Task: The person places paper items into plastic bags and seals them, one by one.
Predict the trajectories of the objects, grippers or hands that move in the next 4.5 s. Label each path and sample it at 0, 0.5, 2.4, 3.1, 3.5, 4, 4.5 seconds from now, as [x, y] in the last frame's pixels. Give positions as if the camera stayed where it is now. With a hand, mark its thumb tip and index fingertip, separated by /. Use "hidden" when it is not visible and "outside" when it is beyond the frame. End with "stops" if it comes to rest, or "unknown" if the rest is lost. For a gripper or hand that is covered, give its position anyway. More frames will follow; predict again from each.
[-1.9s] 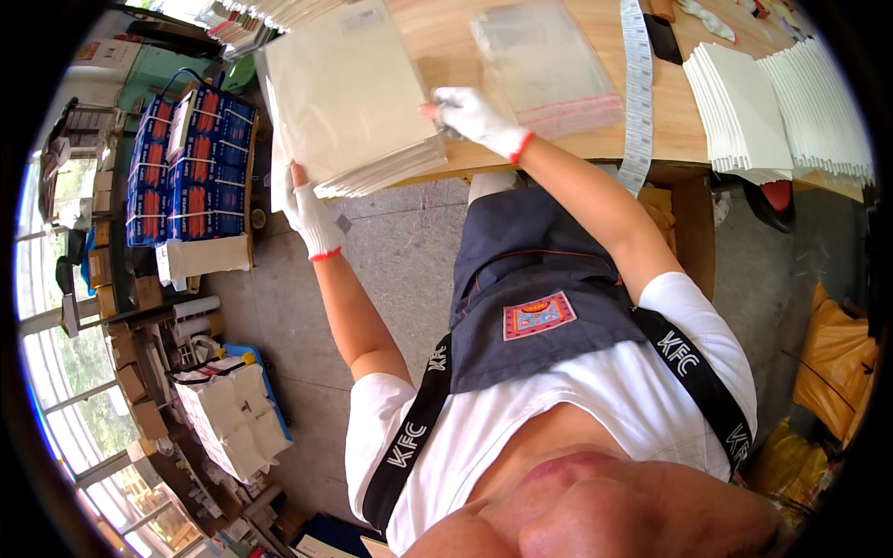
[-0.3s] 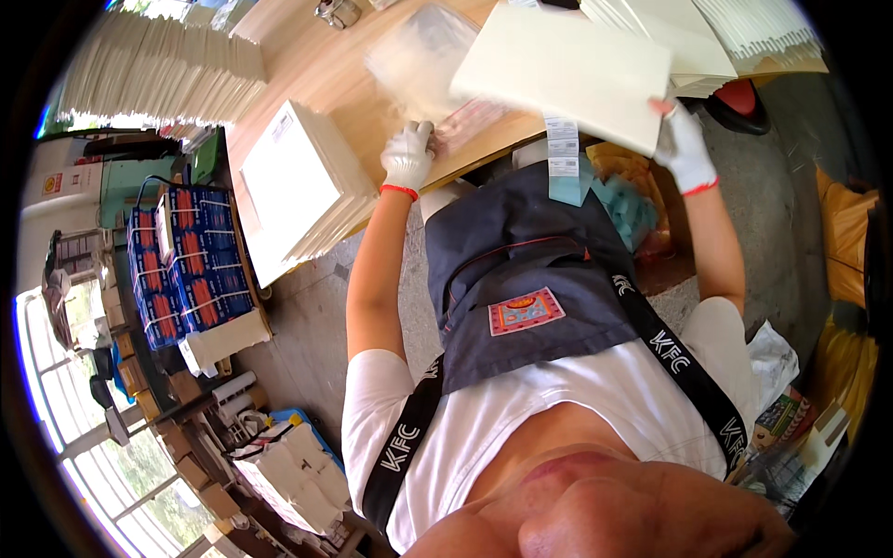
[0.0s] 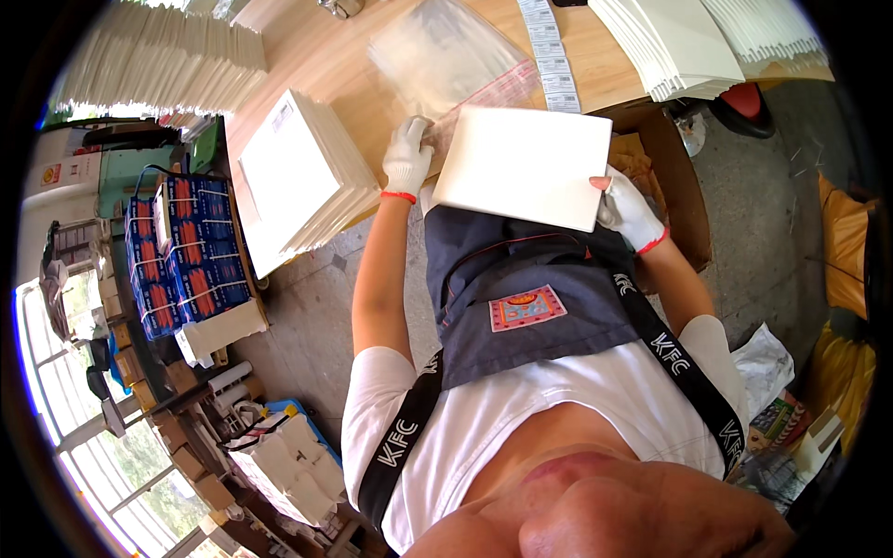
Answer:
cream paper booklet: [525, 166] [517, 144] [476, 107] [461, 119] stops
clear self-seal plastic bag: [446, 64] [446, 74] [476, 110] [461, 119] stops
long strip of barcode labels: [550, 56] [550, 56] [550, 56] [550, 56] [550, 56] [565, 98] [552, 75]
small white barcode sticker: hidden hidden hidden hidden hidden [574, 154] [513, 111]
left hand: [423, 142]/[428, 126] [447, 151]/[426, 130] [444, 201]/[445, 197] [438, 185]/[436, 185] [485, 191]/[486, 181] [566, 148]/[569, 150] [512, 165]/[518, 164]
right hand: [592, 179]/[575, 166] [572, 187]/[559, 180] [675, 170]/[678, 166] [533, 136]/[540, 134] [632, 164]/[633, 152] [587, 166]/[587, 140] [534, 99]/[532, 101]

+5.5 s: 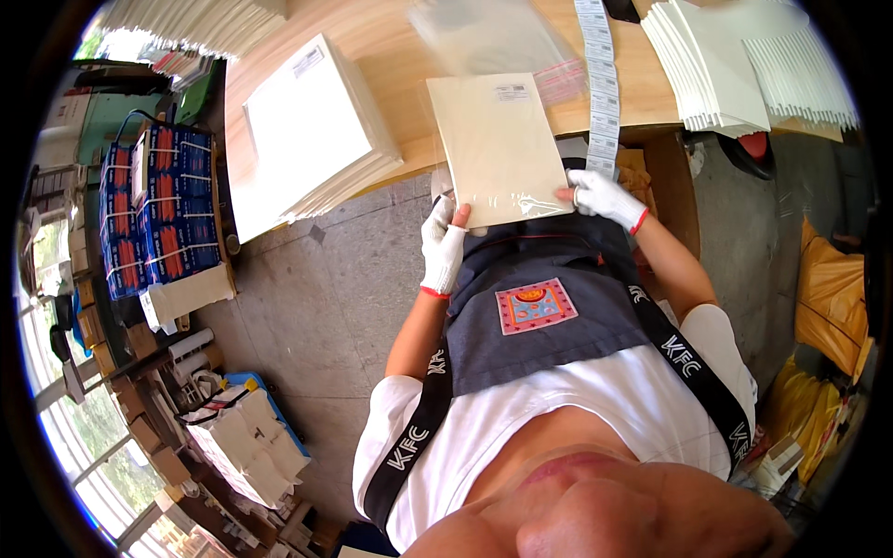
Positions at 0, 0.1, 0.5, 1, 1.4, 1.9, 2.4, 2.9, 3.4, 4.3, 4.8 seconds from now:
cream paper booklet: [500, 148] [469, 140] [307, 118] stops
cream paper booklet: [723, 67] [723, 67] [723, 67] [723, 67] [733, 79] [615, 133] [588, 134] [586, 132] [535, 97] stops
clear self-seal plastic bag: [500, 148] [469, 140] [307, 118] stops
clear self-seal plastic bag: [495, 39] [495, 39] [495, 39] [495, 39] [495, 39] [484, 38] [493, 47] [491, 56] [514, 84] [509, 99] [510, 107]
small white barcode sticker: [509, 92] [483, 75] [305, 60] stops
left hand: [464, 206]/[467, 206] [431, 207]/[433, 204] [273, 208]/[260, 184] [387, 226]/[386, 211] [470, 147]/[472, 130] [481, 102]/[480, 87] [470, 105]/[476, 95] [505, 121]/[493, 110] [516, 176]/[522, 173] [480, 180]/[488, 183] [464, 194]/[464, 187]
right hand: [557, 180]/[563, 187] [538, 173]/[529, 172] [358, 126]/[382, 133] [748, 134]/[742, 132] [763, 110]/[755, 108] [677, 141]/[660, 128] [628, 168]/[621, 162] [622, 176]/[614, 168] [563, 163]/[544, 156] [495, 185]/[501, 177] [690, 239]/[688, 234]

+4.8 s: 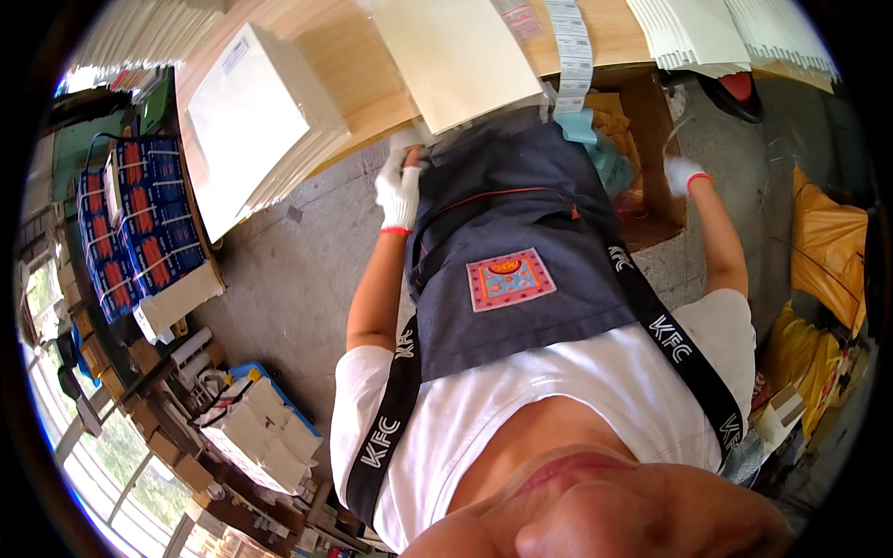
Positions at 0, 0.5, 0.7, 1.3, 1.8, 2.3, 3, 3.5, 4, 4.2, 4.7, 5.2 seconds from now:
cream paper booklet: [458, 59] [458, 61] [453, 63] [451, 65] [451, 65] [452, 100] [239, 111] [240, 123] stops
cream paper booklet: hidden hidden hidden hidden [694, 5] [694, 5] [694, 5] [694, 5] [693, 15] [693, 3] [585, 69] [550, 73]
clear self-seal plastic bag: [458, 61] [451, 62] [447, 65] [451, 65] [451, 65] [452, 100] [239, 111] [240, 123] stops
long strip of barcode labels: [573, 56] [573, 56] [573, 56] [576, 65] [563, 6] stops
small white barcode sticker: hidden hidden hidden [577, 142] [551, 74] [447, 37] [220, 27] [231, 54] stops
left hand: [420, 159]/[419, 151] [425, 154]/[424, 148] [411, 133]/[407, 134] [551, 121]/[556, 119] [509, 134]/[519, 142] [428, 177]/[427, 180] [234, 217]/[219, 199] [285, 228]/[272, 224] [443, 87]/[439, 58] [449, 64]/[441, 38] [428, 67]/[428, 52] [422, 61]/[438, 49]
right hand: [674, 181]/[671, 176] [529, 107]/[532, 95] [526, 86]/[536, 83] [591, 131]/[602, 127] [572, 68]/[568, 69] [452, 22]/[462, 7] [334, 92]/[350, 104] [523, 20]/[503, 31] [720, 62]/[711, 54] [727, 40]/[714, 37] [661, 91]/[635, 76] [589, 123]/[580, 109]

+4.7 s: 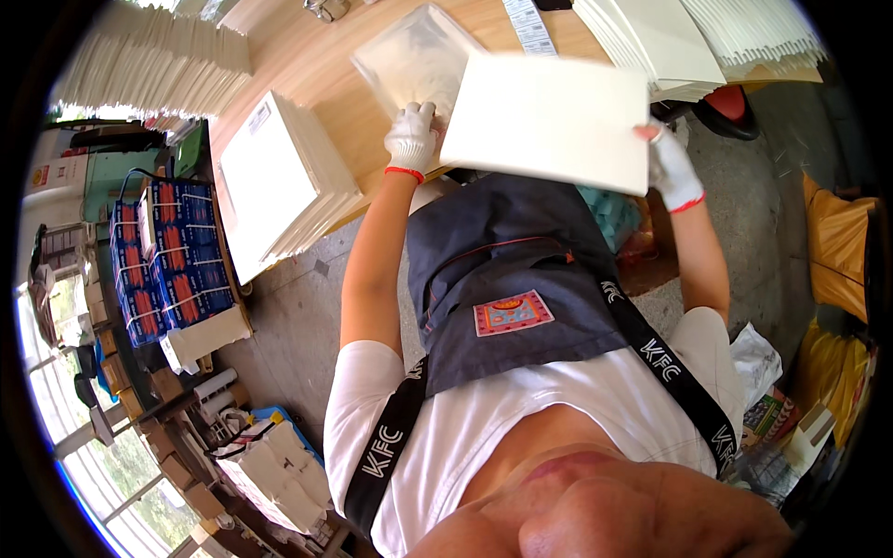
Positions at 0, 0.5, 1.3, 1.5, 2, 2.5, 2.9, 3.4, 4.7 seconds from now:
cream paper booklet: [548, 120] [519, 129] [432, 116] [432, 116] [432, 116] [432, 116] [446, 119] [449, 129] [449, 155]
clear self-seal plastic bag: [419, 63] [426, 66] [451, 104] [442, 105] [451, 115] [458, 121] [450, 120] [448, 129] [453, 155]
long strip of barcode labels: [529, 28] [529, 28] [529, 28] [529, 28] [529, 28] [529, 28] [529, 28] [559, 96] [544, 82]
left hand: [431, 130]/[431, 116] [422, 125]/[435, 114] [483, 200]/[489, 194] [459, 191]/[466, 185] [435, 199]/[444, 196] [424, 205]/[424, 198] [440, 197]/[438, 196] [426, 201]/[422, 195] [430, 223]/[435, 226]
right hand: [636, 128]/[612, 117] [576, 170]/[568, 158] [526, 158]/[510, 150] [493, 184]/[481, 183] [448, 200]/[453, 190] [648, 219]/[651, 209] [529, 157]/[524, 148] [580, 135]/[589, 132] [466, 112]/[466, 113]

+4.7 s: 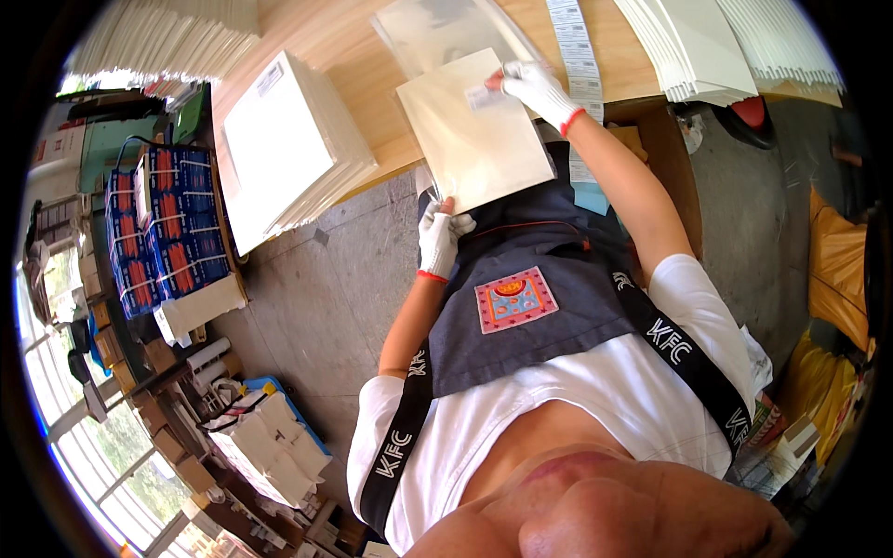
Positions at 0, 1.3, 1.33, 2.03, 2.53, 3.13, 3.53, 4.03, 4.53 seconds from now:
cream paper booklet: [474, 131] [271, 148] stops
cream paper booklet: [705, 42] [705, 42] [705, 42] [701, 47] [592, 72] [545, 117] [529, 111] [474, 90] [474, 90]
clear self-seal plastic bag: [474, 131] [271, 148] stops
clear self-seal plastic bag: [449, 31] [449, 31] [449, 31] [449, 31] [438, 40] [456, 46] [450, 55] [469, 87] [477, 97]
small white barcode sticker: [481, 96] [260, 86] stops
left hand: [445, 200]/[449, 203] [266, 234]/[258, 222] [268, 242]/[263, 229] [436, 174]/[439, 161] [437, 101]/[437, 88] [452, 112]/[453, 90] [483, 141]/[487, 129] [464, 174]/[473, 173] [455, 179]/[464, 184]
right hand: [493, 87]/[491, 89] [354, 117]/[355, 123] [375, 111]/[372, 120] [743, 72]/[737, 72] [678, 97]/[658, 87] [597, 155]/[589, 142] [586, 148]/[577, 142] [510, 170]/[497, 167] [490, 184]/[490, 177]

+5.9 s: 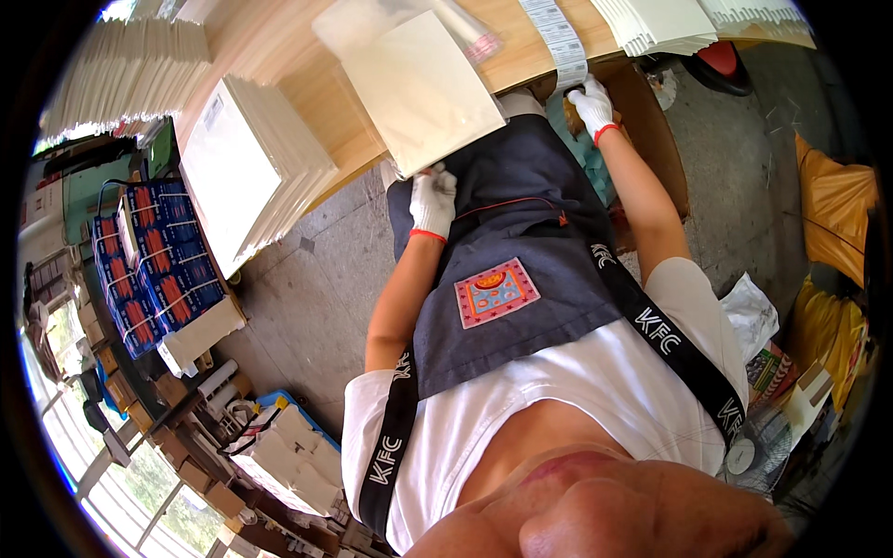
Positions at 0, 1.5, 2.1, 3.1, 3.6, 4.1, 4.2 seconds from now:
cream paper booklet: [421, 92] [419, 94] [422, 90] [222, 176] stops
cream paper booklet: hidden outside outside outside outside outside [575, 22]
clear self-seal plastic bag: [421, 92] [419, 94] [422, 90] [222, 176] stops
long strip of barcode labels: [561, 45] [504, 40] [501, 10] stops
small white barcode sticker: hidden [496, 81] [415, 37] [202, 118] stops
left hand: [432, 170]/[429, 163] [538, 165]/[545, 158] [410, 168]/[414, 167] [262, 262]/[254, 256] [388, 183]/[389, 172] [426, 107]/[414, 90] [431, 104]/[420, 87]
right hand: [574, 89]/[585, 76] [526, 75]/[523, 69] [432, 27]/[449, 6] [352, 105]/[356, 122] [686, 36]/[678, 33] [681, 25]/[671, 17] [664, 53]/[648, 41]

